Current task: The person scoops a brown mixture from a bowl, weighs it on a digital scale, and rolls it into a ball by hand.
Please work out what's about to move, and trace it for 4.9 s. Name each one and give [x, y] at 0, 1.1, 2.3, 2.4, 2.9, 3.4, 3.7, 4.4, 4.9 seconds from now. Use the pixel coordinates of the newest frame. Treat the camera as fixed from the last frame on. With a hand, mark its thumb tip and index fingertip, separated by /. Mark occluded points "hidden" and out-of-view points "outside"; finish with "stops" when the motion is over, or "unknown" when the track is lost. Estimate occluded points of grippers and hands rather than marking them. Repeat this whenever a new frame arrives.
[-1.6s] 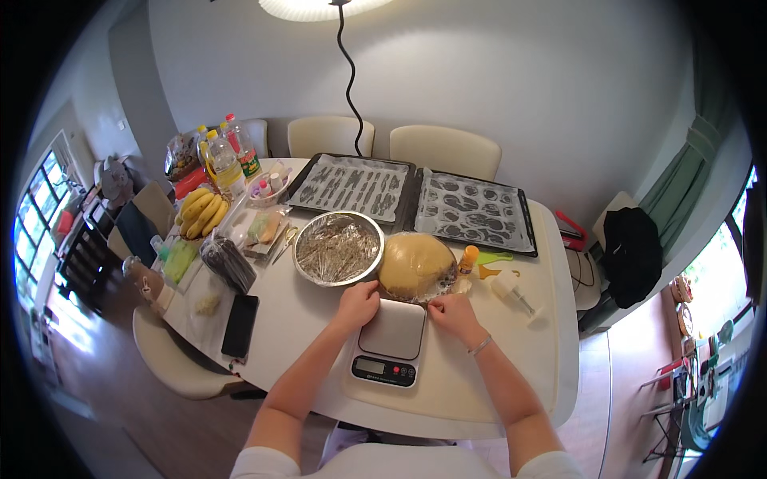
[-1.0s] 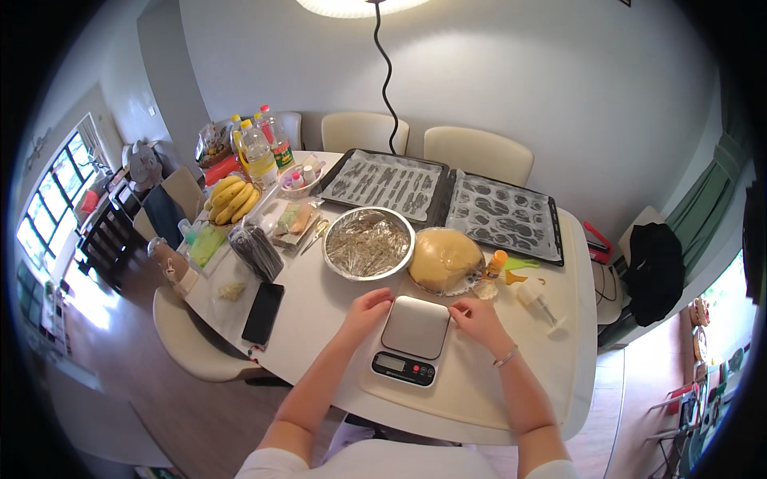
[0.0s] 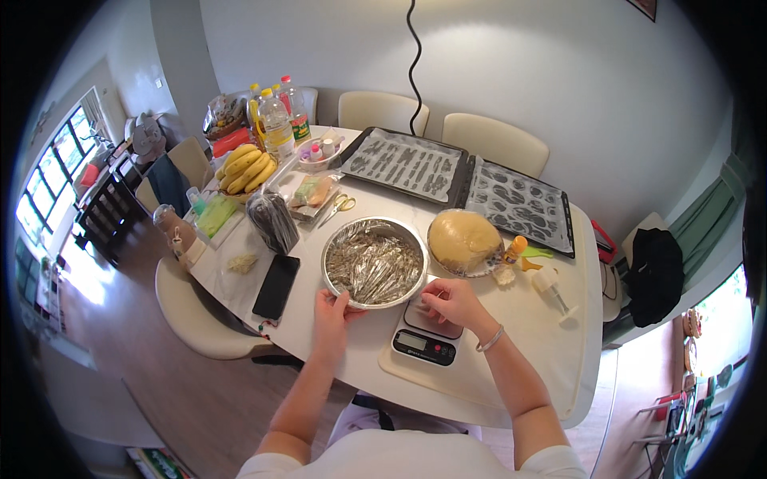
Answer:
metal bowl of brown filling: [374, 262] [374, 261] [372, 264] [372, 263] [337, 259] [354, 236] [431, 226] [469, 243] [468, 244]
clear plastic wrap: [374, 260] [375, 256] [375, 246] [375, 246] [337, 241] [357, 219] [433, 207] [473, 227] [470, 228]
plate of wrapped dough: [465, 242] [465, 242] [465, 242] [466, 240] [456, 235] [415, 211] [388, 216] stops
left hand: [349, 295]/[342, 289] [375, 303]/[368, 280] [348, 296]/[356, 292] [347, 297]/[355, 288] [316, 302]/[321, 291] [326, 282]/[332, 269] [400, 257]/[407, 254] [438, 262]/[438, 251] [394, 228]/[394, 234]
right hand: [425, 294]/[423, 297] [398, 288]/[409, 288] [489, 276]/[484, 283] [486, 274]/[479, 274] [471, 263]/[466, 255] [419, 242]/[410, 240] [468, 228]/[452, 231] [494, 272]/[495, 266] [495, 267]/[497, 262]

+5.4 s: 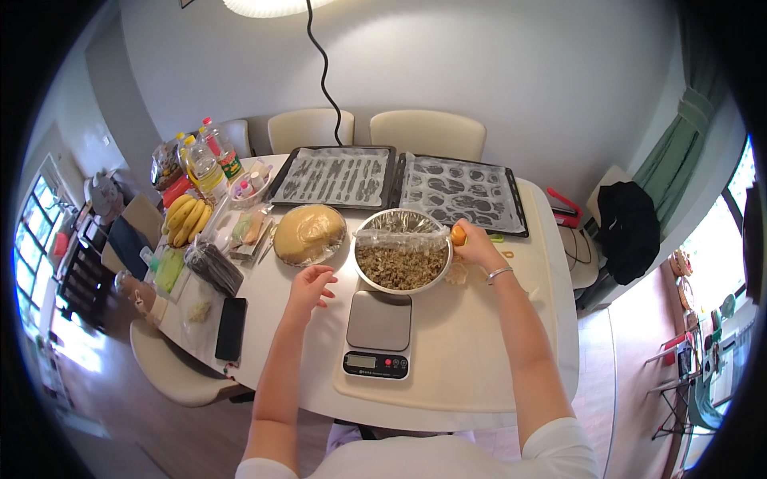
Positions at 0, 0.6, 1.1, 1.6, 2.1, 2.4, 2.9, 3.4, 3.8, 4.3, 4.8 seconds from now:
green spatula: [478, 240] [478, 240] [478, 240] [478, 240] [478, 237] [483, 241] [524, 226] [486, 244] [381, 246] [397, 338] [366, 397]
left hand: [328, 273]/[326, 267] [282, 260]/[289, 253] [303, 269]/[295, 262] [352, 266]/[349, 252] [467, 302]/[475, 263] [501, 306]/[510, 268] [482, 278]/[488, 265] [413, 264]/[414, 254] [372, 284]/[344, 258] [359, 290]/[356, 272] [331, 287]/[350, 276]
right hand: [451, 246]/[458, 230] [459, 235]/[469, 215] [513, 275]/[519, 262] [522, 262]/[516, 253] [497, 247]/[495, 246] [498, 253]/[498, 248] [531, 244]/[530, 235] [506, 267]/[503, 265] [412, 240]/[416, 242] [417, 345]/[411, 340] [383, 386]/[372, 363]

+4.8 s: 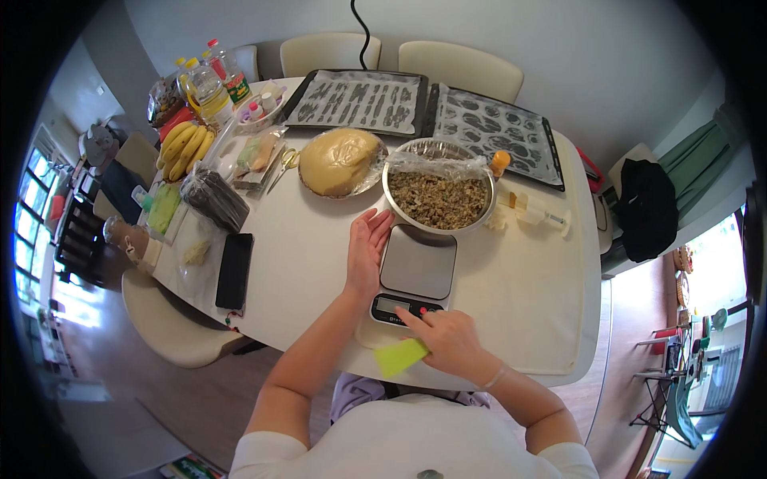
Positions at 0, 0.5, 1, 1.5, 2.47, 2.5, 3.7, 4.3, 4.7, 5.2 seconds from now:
green spatula: [400, 356] [371, 346] [491, 278] [423, 346] [453, 201] [449, 196] [434, 192] [441, 197] [477, 178] [484, 184]
left hand: [357, 222]/[377, 211] [362, 224]/[377, 213] [376, 231]/[385, 221] [375, 231]/[388, 223] [393, 184]/[397, 170] [398, 175]/[404, 161] [421, 178]/[419, 163] [434, 183]/[432, 178] [456, 166]/[451, 168] [434, 134]/[439, 167]
right hand: [410, 339]/[401, 313] [389, 331]/[385, 318] [500, 288]/[499, 279] [441, 339]/[427, 317] [470, 210]/[474, 210] [466, 195]/[471, 198] [429, 188]/[437, 185] [435, 188]/[444, 195] [478, 175]/[489, 189] [493, 181]/[504, 200]

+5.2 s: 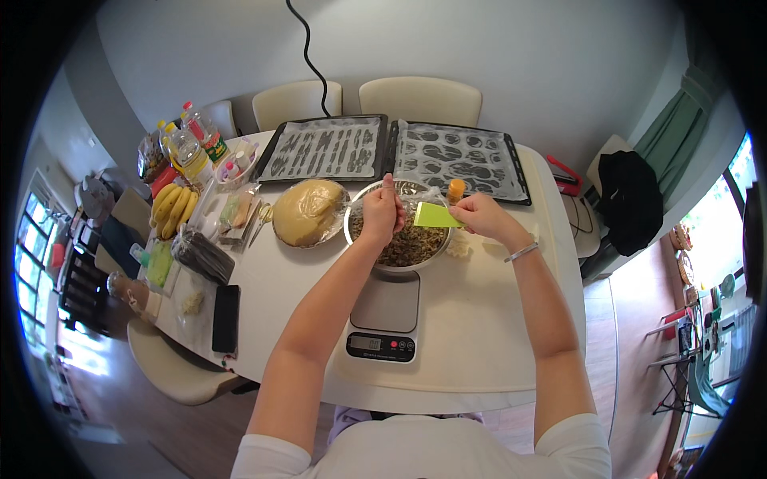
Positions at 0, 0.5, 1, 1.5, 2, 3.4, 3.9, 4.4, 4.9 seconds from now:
lump of brown filling: [397, 214] [394, 207] [388, 212] [388, 213] [391, 205] [400, 226] [378, 221] [385, 259] [392, 301]
left hand: [387, 174]/[396, 204] [375, 179]/[392, 187] [378, 179]/[391, 177] [370, 177]/[384, 193] [387, 183]/[399, 187] [395, 188]/[405, 213] [376, 189]/[378, 195] [390, 217]/[383, 241] [400, 311]/[399, 290]
right hand: [450, 209]/[463, 226] [453, 214]/[464, 231] [454, 217]/[460, 235] [447, 222]/[451, 238] [451, 224]/[452, 230] stops

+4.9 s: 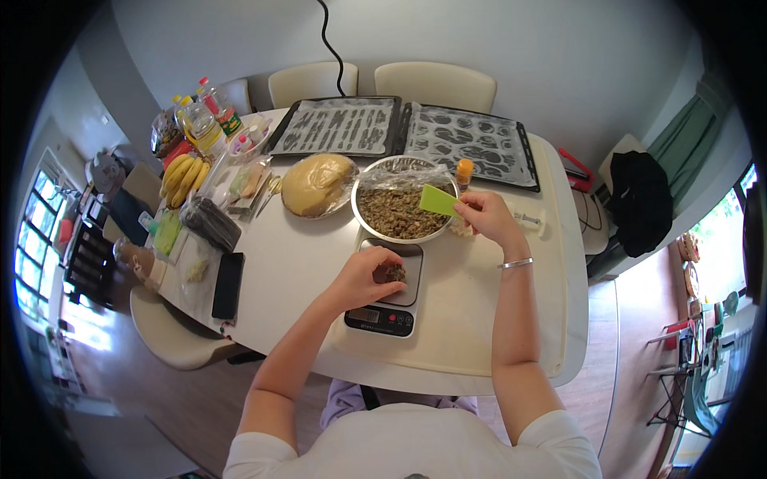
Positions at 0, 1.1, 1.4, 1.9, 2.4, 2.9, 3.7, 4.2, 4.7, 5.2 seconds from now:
green spatula: [439, 201] [431, 201] [413, 200] [412, 209] [409, 208] [412, 212] [422, 192] [436, 187] [435, 204] [437, 204]
left hand: [401, 285]/[401, 264] [369, 188]/[379, 187] [378, 190]/[387, 185] [419, 250]/[402, 177] [421, 242]/[399, 170] [420, 242]/[401, 177] [413, 179]/[416, 173] [388, 155]/[389, 171] [390, 159]/[386, 185] [415, 245]/[403, 255]
right hand: [456, 205]/[456, 210] [451, 197]/[450, 197] [418, 191]/[429, 182] [407, 196]/[424, 185] [403, 184]/[415, 185] [407, 187]/[419, 192] [428, 176]/[434, 185] [456, 172]/[463, 184] [454, 190]/[459, 201] [456, 193]/[461, 204]

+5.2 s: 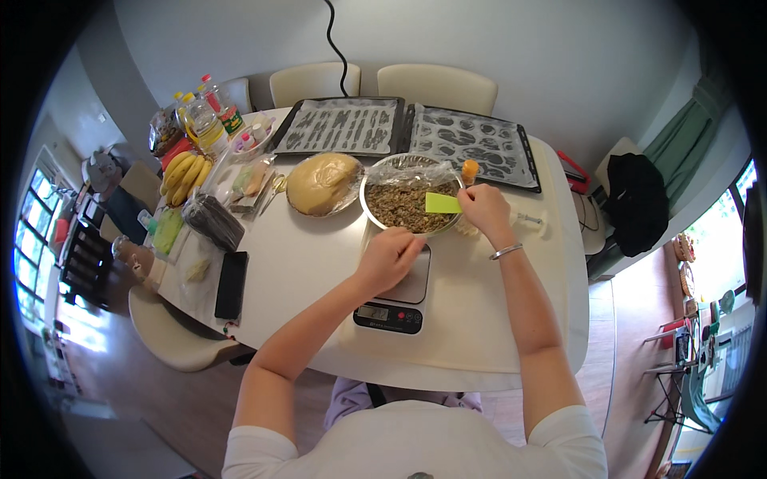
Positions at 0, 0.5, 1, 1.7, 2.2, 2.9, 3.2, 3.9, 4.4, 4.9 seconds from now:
green spatula: [442, 204] [443, 196] [442, 200] [444, 205] [442, 202] [453, 202] [450, 204] [419, 256] [412, 255] [410, 253]
left hand: [423, 243]/[410, 254] [417, 260]/[417, 257] [413, 271]/[416, 259] [410, 263]/[426, 249] [422, 265]/[434, 245] [335, 210]/[382, 209] [348, 214]/[385, 216] [402, 270]/[395, 240] stops
right hand: [461, 193]/[465, 204] [460, 186]/[464, 199] [459, 189]/[464, 202] [460, 192]/[464, 207] [457, 190]/[461, 202] [469, 192]/[472, 203] [465, 193]/[470, 206] [432, 248]/[451, 264] [427, 248]/[443, 263] [421, 243]/[437, 255]

